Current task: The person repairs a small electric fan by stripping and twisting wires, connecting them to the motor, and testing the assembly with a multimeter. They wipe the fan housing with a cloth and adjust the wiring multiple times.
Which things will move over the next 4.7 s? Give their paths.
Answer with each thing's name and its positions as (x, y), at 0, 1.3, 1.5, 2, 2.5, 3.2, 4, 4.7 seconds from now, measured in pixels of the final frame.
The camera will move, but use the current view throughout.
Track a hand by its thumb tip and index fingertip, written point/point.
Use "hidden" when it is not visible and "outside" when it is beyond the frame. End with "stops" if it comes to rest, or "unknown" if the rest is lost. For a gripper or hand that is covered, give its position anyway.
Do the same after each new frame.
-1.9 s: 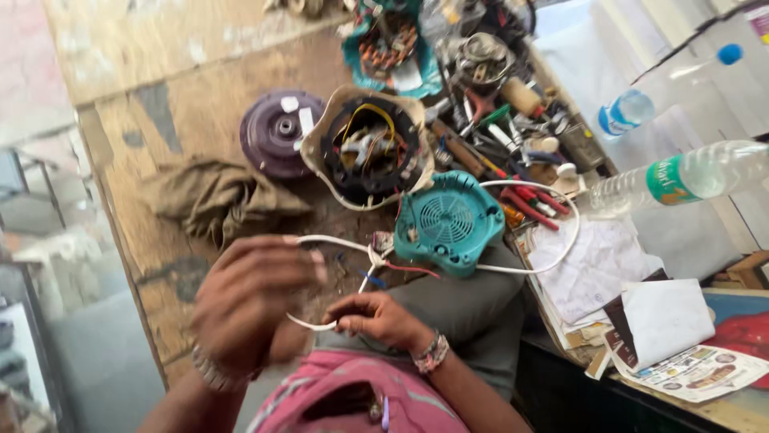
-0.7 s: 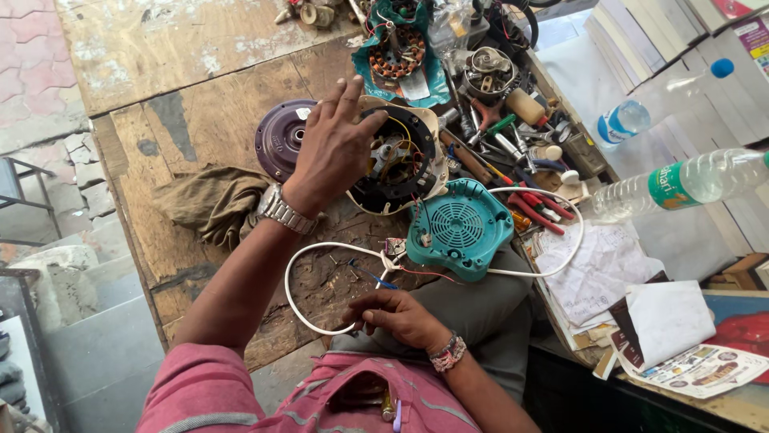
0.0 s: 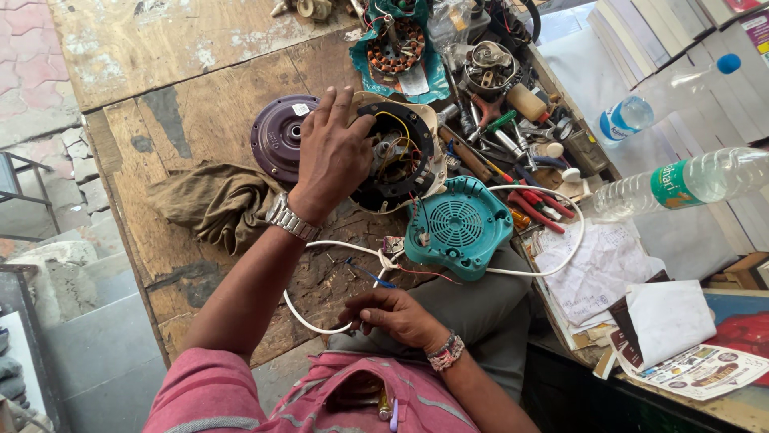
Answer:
olive-brown cloth rag: (210, 202) (210, 202) (210, 202) (210, 202) (210, 202) (210, 202) (332, 67) (325, 131)
left hand: (365, 140)/(371, 121) (399, 142)/(386, 159) (399, 156)/(389, 125) (402, 186)/(372, 111) (401, 177)/(368, 95) (325, 149)/(298, 129) (369, 97)/(355, 73) (317, 113)/(327, 104)
right hand: (364, 314)/(348, 303) (362, 313)/(345, 304) (362, 314)/(345, 304) (359, 318)/(342, 308) (356, 312)/(339, 303) (357, 313)/(340, 303) (347, 226)/(361, 178) (347, 231)/(357, 179)

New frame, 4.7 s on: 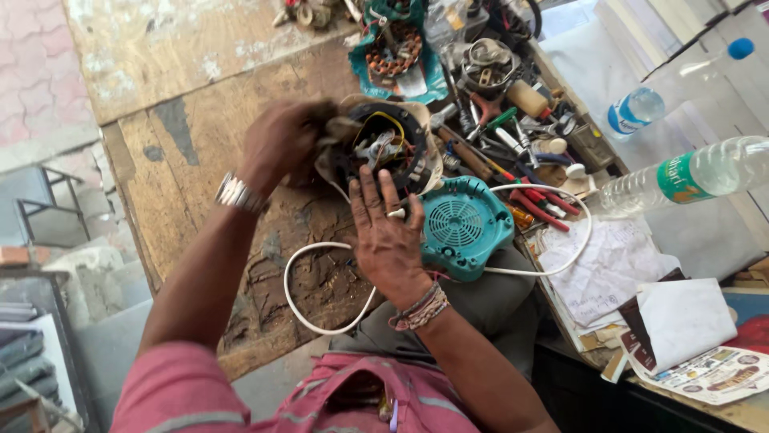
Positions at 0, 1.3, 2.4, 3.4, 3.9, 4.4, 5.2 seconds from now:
olive-brown cloth rag: (322, 135) (267, 217) (247, 216) stops
teal plastic vented cover: (463, 226) (463, 226) (463, 226) (463, 226) (463, 226) (452, 223) (486, 195)
left hand: (316, 117)/(326, 108) (268, 213)/(256, 197) (333, 178)/(296, 123) (333, 237)/(340, 224) (325, 250)/(327, 237) (351, 257)/(353, 245) (341, 263)/(343, 250)
right hand: (348, 233)/(356, 181) (378, 287)/(357, 270) (372, 291)/(358, 279) (372, 290)/(357, 278) (446, 285)/(465, 261) (481, 270)/(513, 246) (497, 230)/(530, 210)

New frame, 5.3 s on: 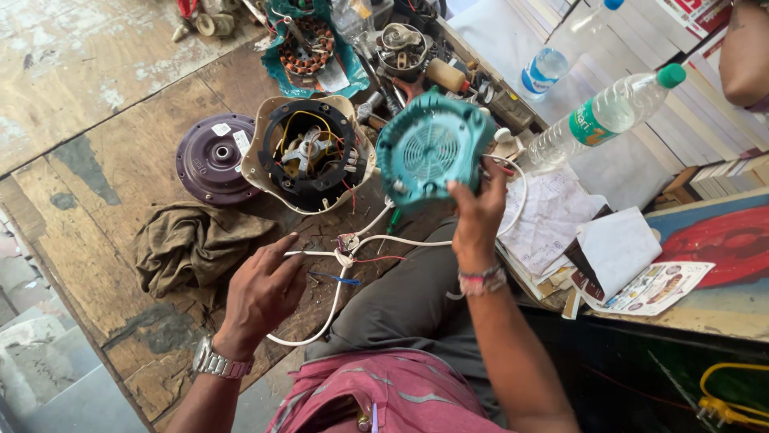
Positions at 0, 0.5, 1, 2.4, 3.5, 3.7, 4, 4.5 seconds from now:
teal plastic vented cover: (434, 150) (410, 139) (402, 129) stops
white power cord: (345, 256) (345, 256) (345, 256) (347, 226) (318, 238) (311, 236) (313, 241) (317, 240)
left hand: (301, 270)/(299, 257) (285, 215)/(256, 168) (302, 210)/(258, 180) (270, 249)/(270, 241) (248, 249)/(245, 241) (231, 235)/(228, 237) (190, 212)/(184, 208) (313, 276)/(313, 252)
right hand: (452, 184)/(481, 157) (443, 143)/(454, 125) (455, 186)/(475, 164) (406, 196)/(393, 182) (399, 224)/(391, 218) (396, 223)/(389, 217) (393, 223)/(388, 209) (366, 258)/(357, 245)

